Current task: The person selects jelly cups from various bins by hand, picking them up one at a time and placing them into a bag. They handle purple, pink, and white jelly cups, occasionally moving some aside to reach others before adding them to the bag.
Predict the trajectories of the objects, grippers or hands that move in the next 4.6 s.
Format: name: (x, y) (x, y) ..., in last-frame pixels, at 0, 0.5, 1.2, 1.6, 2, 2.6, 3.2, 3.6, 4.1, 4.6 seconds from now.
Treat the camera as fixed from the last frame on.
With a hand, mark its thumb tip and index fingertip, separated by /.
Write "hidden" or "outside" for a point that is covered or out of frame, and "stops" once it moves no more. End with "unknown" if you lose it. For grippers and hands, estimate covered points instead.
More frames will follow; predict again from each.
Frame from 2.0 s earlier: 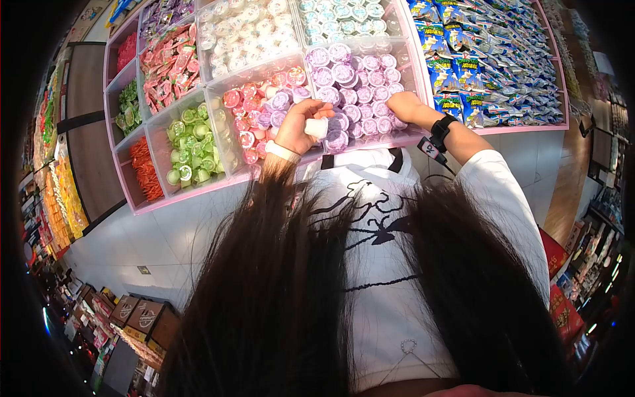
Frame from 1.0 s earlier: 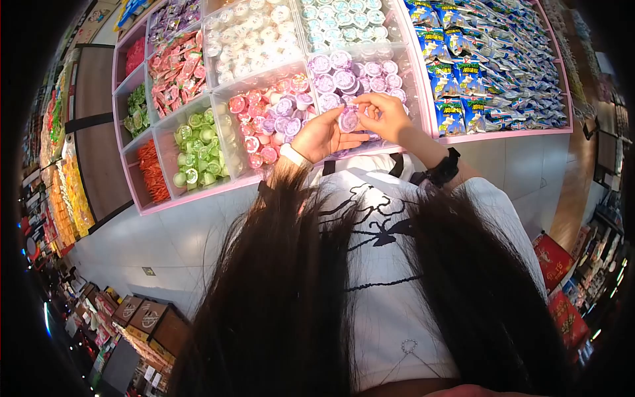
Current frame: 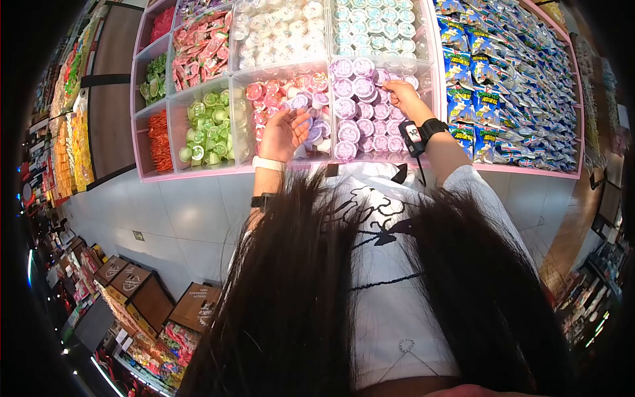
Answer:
purple jelly cup: (305, 120) (305, 120) (307, 124) (304, 127) (375, 118) (398, 77) stops
left hand: (285, 110)/(301, 112) (294, 116)/(295, 117) (298, 129)/(309, 110) (303, 136)/(307, 114) (367, 134)/(378, 109) (339, 128)/(335, 106) (322, 125)/(315, 108) (310, 125)/(304, 111) (310, 127)/(304, 113) (313, 128)/(307, 116)
right hand: (384, 83)/(384, 86) (386, 81)/(388, 85) (383, 105)/(385, 108) (347, 137)/(347, 133) (376, 119)/(370, 111) (400, 78)/(403, 79) (393, 79)/(399, 80) (396, 80)/(405, 83) (380, 86)/(377, 81) (381, 87)/(377, 81)

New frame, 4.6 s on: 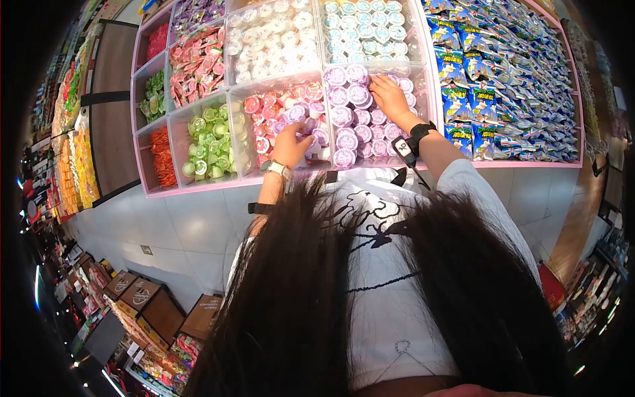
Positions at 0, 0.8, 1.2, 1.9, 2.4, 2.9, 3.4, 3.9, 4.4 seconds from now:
purple jelly cup: (304, 132) (303, 139) (358, 123) (408, 83) stops
purple jelly cup: hidden hidden hidden hidden (298, 135) (297, 137) (302, 141) (324, 131) (405, 104)
left hand: (311, 138)/(305, 127) (312, 145)/(304, 127) (351, 136)/(357, 109) (303, 138)/(295, 116) (303, 143)/(298, 127) (301, 144)/(296, 131) (307, 146)/(303, 130) (316, 131)/(312, 133) (317, 122)/(312, 119)
right hand: (376, 92)/(371, 87) (355, 117)/(352, 112) (362, 124)/(367, 128) (404, 87)/(406, 90) (405, 87)/(404, 93) (407, 89)/(405, 91) (406, 92)/(403, 101) (341, 131)/(343, 133) (402, 105)/(403, 105)

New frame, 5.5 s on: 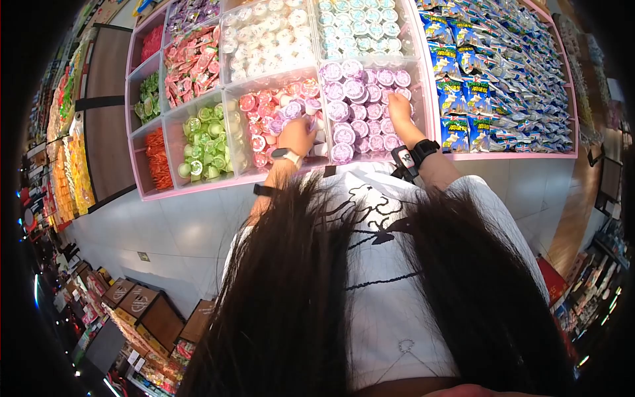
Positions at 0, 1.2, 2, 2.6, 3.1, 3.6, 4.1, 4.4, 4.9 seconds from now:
purple jelly cup: (309, 123) (397, 102) (387, 93) stops
purple jelly cup: hidden hidden (310, 102) (381, 110) (401, 109) (401, 111) (406, 110) stops
purple jelly cup: hidden hidden hidden hidden hidden (292, 110) (293, 115) (297, 107) (356, 141)
left hand: (314, 131)/(308, 123) (319, 102)/(314, 92) (313, 107)/(305, 92) (362, 128)/(362, 100) (352, 140)/(354, 123) (338, 131)/(336, 117) (299, 121)/(290, 108) (302, 114)/(289, 100) (354, 156)/(359, 124)
right hand: (387, 94)/(388, 102) (399, 106)/(399, 99) (391, 97)/(394, 97) (382, 106)/(378, 102) (403, 98)/(403, 98) (402, 99)/(402, 100) (393, 107)/(392, 112) (391, 106)/(391, 110) (353, 143)/(346, 133)

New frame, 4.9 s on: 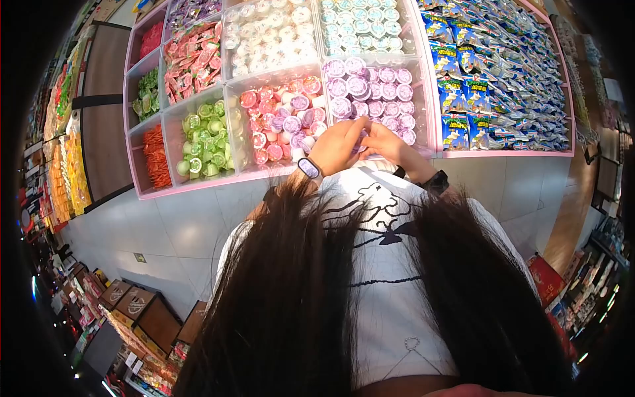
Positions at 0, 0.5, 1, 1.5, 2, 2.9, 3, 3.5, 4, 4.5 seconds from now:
purple jelly cup: (361, 136) (389, 109) stops
left hand: (358, 151)/(364, 120) (319, 126)/(311, 107) (309, 127)/(300, 114) (298, 105)/(294, 91) (287, 99)/(286, 97) (330, 120)/(325, 118) (329, 120)/(326, 118) (323, 123)/(319, 120) (325, 126)/(321, 125) (324, 126)/(320, 126)
right hand: (357, 139)/(349, 129) (377, 109)/(376, 105) (374, 108)/(382, 106) (375, 107)/(383, 108) (387, 102)/(392, 106) (395, 108)/(397, 113) (391, 109)/(395, 112) (395, 110)/(398, 108) (392, 111)/(398, 107) (383, 113)/(389, 122)

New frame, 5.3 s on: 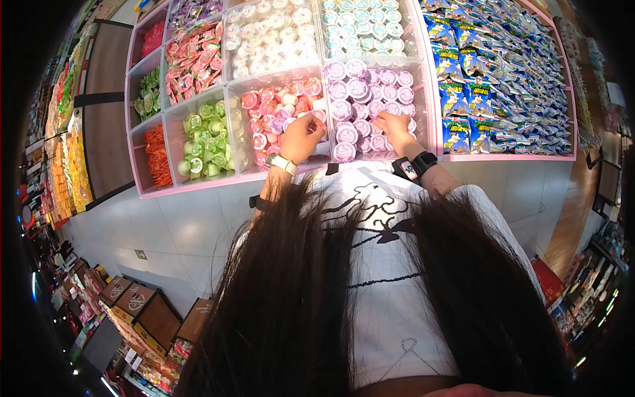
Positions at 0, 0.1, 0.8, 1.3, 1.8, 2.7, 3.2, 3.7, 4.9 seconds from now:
purple jelly cup: (278, 124) (278, 124) (284, 123) (294, 114) (394, 120) (405, 124) (404, 126) hidden hidden
left hand: (323, 130)/(318, 128) (323, 129)/(318, 128) (295, 122)/(284, 108) (301, 114)/(295, 114) (361, 131)/(354, 128) (347, 132)/(338, 133) (345, 132)/(338, 131) (361, 139)/(361, 128) (378, 142)/(386, 109)
right hand: (379, 111)/(395, 113) (379, 110)/(395, 113) (397, 118)/(399, 124) (379, 122)/(379, 115) (397, 117)/(394, 114) (407, 109)/(406, 115) (410, 116)/(408, 117) (403, 117)/(404, 118) (400, 121)/(409, 93)

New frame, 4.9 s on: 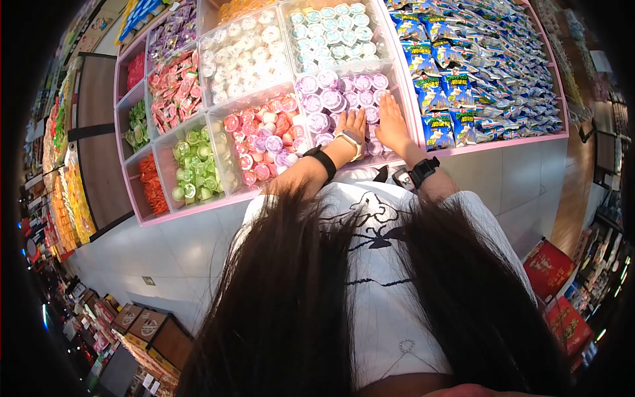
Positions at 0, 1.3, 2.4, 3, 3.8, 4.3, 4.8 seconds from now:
purple jelly cup: (274, 144) (324, 141) (362, 148) (374, 148) stops
purple jelly cup: hidden (261, 140) (261, 140) (265, 132) (382, 136) (386, 131) (385, 130)
left hand: (359, 149)/(364, 115) (332, 149)/(321, 122) (277, 154)/(268, 146) (274, 134)/(260, 128) (294, 131)/(282, 132) (271, 126)/(264, 125) (276, 118)/(265, 110)
right hand: (379, 125)/(384, 96) (343, 141)/(337, 129) (357, 138)/(361, 142) (367, 140)/(373, 143) (378, 138)/(377, 128) (377, 135)/(380, 130) (374, 132)/(382, 129)

